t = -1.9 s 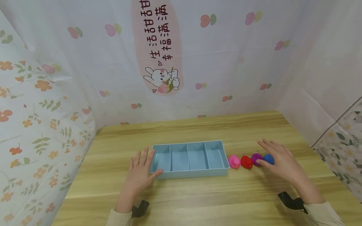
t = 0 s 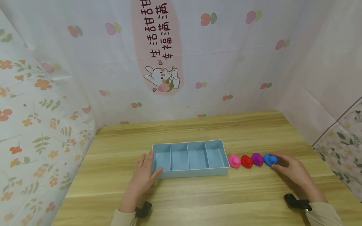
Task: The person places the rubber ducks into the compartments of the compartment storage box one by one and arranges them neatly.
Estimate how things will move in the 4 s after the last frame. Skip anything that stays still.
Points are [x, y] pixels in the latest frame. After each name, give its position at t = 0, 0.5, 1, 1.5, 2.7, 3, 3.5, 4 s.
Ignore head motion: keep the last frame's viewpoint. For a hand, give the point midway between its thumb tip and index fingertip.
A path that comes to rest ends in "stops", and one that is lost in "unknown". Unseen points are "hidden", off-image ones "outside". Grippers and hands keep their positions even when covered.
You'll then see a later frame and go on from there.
blue rubber duck: [271, 159] [272, 158] [271, 155] [268, 154] [251, 153] [246, 153] [234, 150] [228, 148]
right hand: [274, 160] [276, 159] [276, 157] [272, 154] [255, 154] [250, 154] [238, 151] [232, 150]

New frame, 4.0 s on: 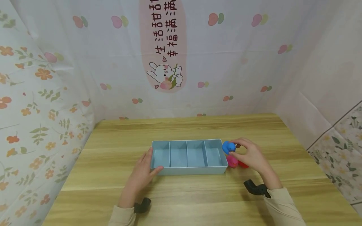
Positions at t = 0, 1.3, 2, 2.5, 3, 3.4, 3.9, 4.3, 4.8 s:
blue rubber duck: [228, 148] [214, 150] [207, 151] [202, 151] [196, 149] [191, 148] [186, 148] [181, 148] [172, 148]
right hand: [231, 149] [216, 151] [209, 153] [204, 152] [198, 151] [193, 150] [187, 149] [182, 150] [173, 150]

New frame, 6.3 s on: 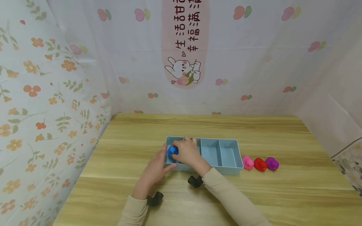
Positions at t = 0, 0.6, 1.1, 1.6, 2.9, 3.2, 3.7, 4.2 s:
right hand: [174, 151] [174, 154] [175, 155] [176, 155] [182, 150] [185, 149] [191, 148] [197, 149]

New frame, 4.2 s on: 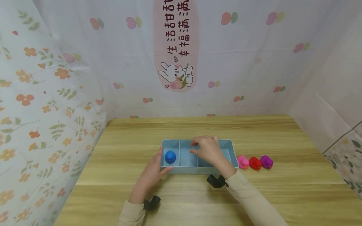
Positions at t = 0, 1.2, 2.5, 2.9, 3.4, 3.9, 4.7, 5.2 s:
right hand: [192, 150] [206, 150] [223, 149] [228, 149] [235, 149] [248, 151] [263, 152] [268, 155]

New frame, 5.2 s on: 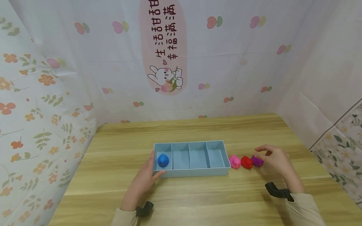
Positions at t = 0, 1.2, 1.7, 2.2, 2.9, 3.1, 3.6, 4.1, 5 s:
purple rubber duck: [257, 161] [258, 160] [258, 159] [258, 159] [258, 155] [258, 153] [254, 150] [245, 149] [234, 149]
right hand: [258, 153] [260, 162] [260, 161] [259, 160] [261, 156] [260, 154] [256, 151] [248, 150] [236, 151]

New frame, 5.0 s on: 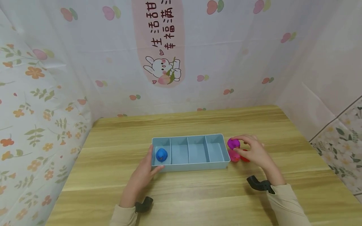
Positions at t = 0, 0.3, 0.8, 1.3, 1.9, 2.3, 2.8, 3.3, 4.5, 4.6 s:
purple rubber duck: [234, 144] [231, 144] [224, 144] [217, 142] [209, 143] [201, 146] [194, 145] [186, 147] [178, 153] [178, 153]
right hand: [236, 146] [232, 146] [225, 145] [218, 143] [210, 145] [202, 147] [194, 148] [186, 149] [179, 156] [179, 156]

